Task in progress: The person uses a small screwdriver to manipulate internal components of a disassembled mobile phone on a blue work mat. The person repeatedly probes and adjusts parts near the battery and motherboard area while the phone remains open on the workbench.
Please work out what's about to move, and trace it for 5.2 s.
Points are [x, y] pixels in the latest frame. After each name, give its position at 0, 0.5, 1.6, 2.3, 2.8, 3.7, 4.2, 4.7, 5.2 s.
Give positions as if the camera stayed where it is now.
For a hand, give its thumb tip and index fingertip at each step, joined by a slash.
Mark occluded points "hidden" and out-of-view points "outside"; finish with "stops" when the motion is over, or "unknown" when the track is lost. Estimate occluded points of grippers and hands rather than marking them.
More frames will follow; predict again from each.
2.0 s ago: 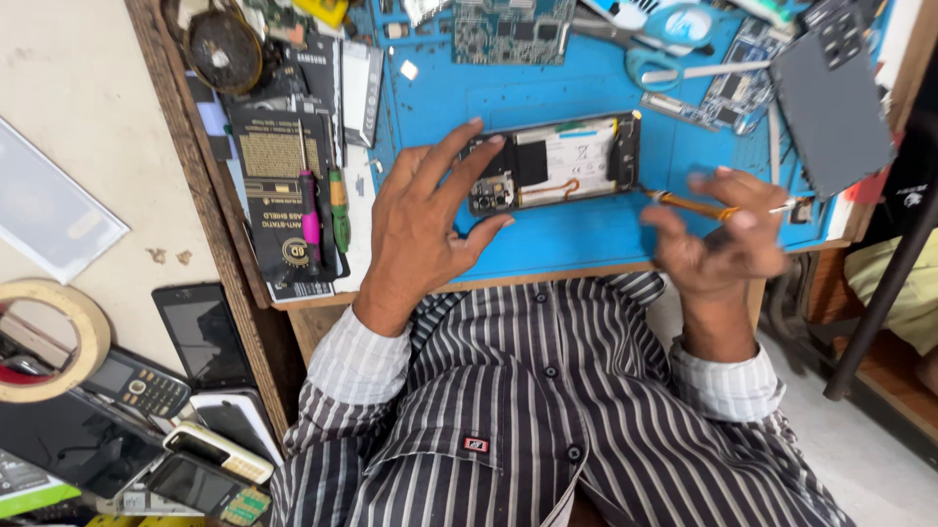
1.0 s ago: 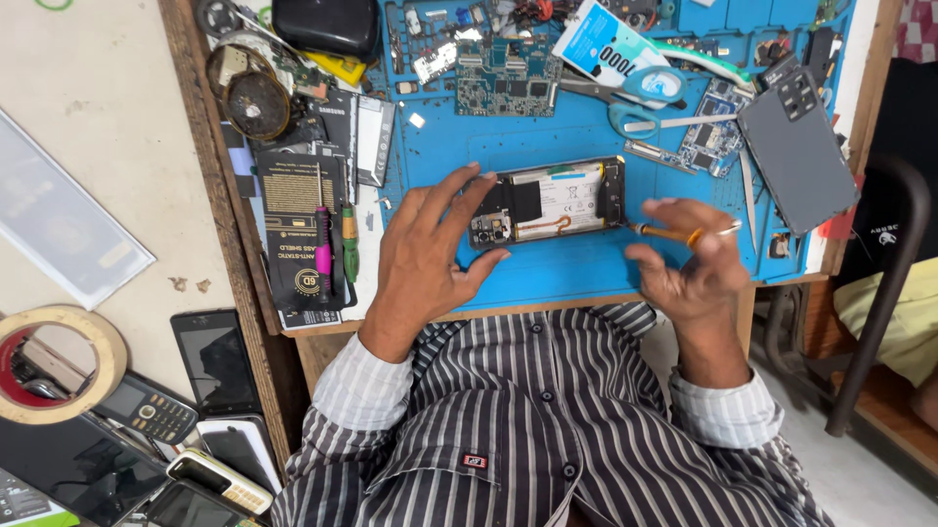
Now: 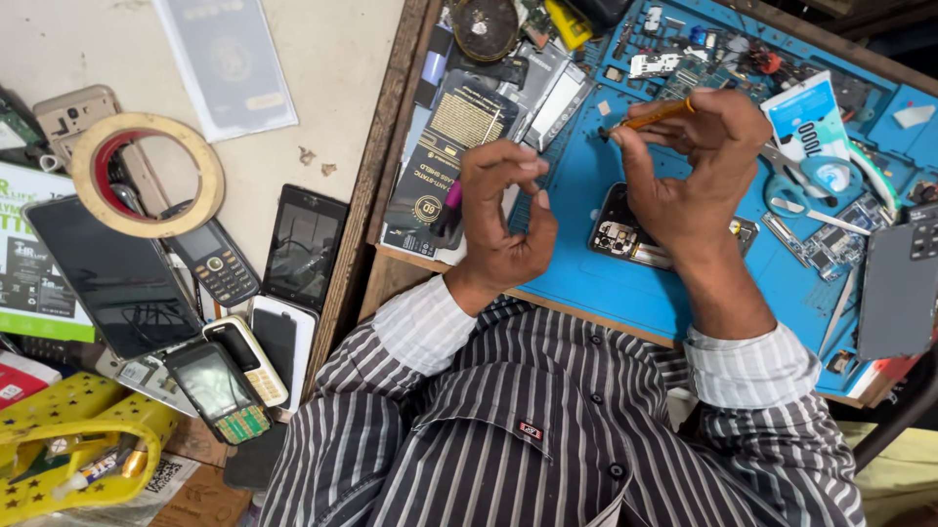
small orange screwdriver: [657, 114] [720, 97] [716, 217] [702, 224] [716, 217] [707, 228] [759, 242] [748, 273] [838, 279]
left hand: [538, 193]/[528, 164] [554, 194]/[524, 144] [625, 229]/[621, 196] [620, 222]/[620, 207] [621, 219]/[620, 193] [622, 220]/[620, 206] [609, 274]/[654, 175] [612, 261]/[653, 186] [615, 257]/[647, 178]
right hand: [619, 124]/[696, 93] [678, 104]/[762, 90] [686, 218]/[781, 220] [670, 227]/[759, 226] [685, 221]/[774, 223] [672, 231]/[760, 238] [725, 235]/[815, 252] [715, 268]/[797, 290] [809, 270]/[896, 300]

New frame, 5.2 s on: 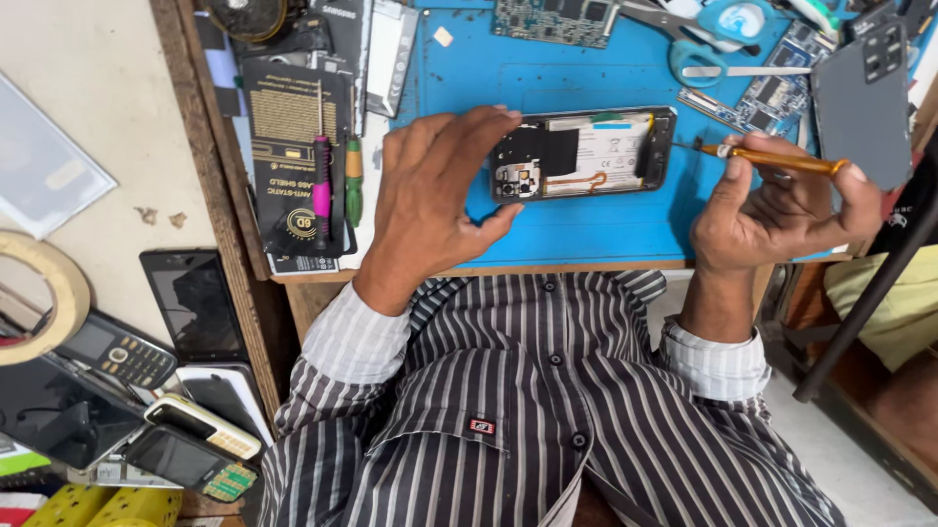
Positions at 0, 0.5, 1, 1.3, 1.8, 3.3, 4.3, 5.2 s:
small orange screwdriver: [771, 158] [753, 158] [733, 152] [751, 147] [751, 145] [737, 110] [744, 110] [729, 127]
right hand: [740, 153]/[838, 169] [724, 154]/[809, 168] [680, 170]/[799, 147] [690, 160]/[804, 145] [701, 153]/[805, 146] [696, 117]/[802, 102] [682, 130]/[801, 108] [673, 135]/[772, 123]

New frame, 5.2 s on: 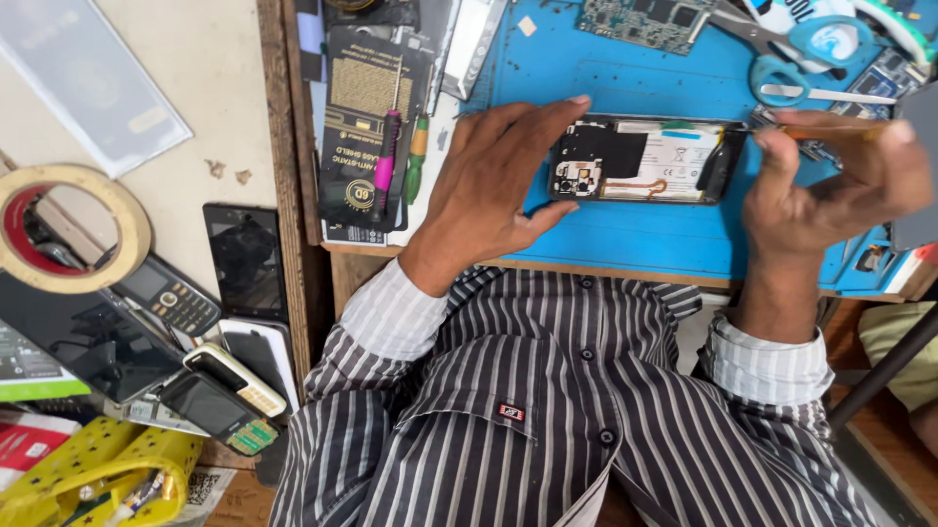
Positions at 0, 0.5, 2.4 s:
small orange screwdriver: [821, 132] [872, 151] [767, 196]
left hand: [571, 215]/[576, 101] [574, 218]/[574, 107] outside
right hand: [753, 137]/[873, 130] [834, 154]/[861, 136] [734, 198]/[781, 163]

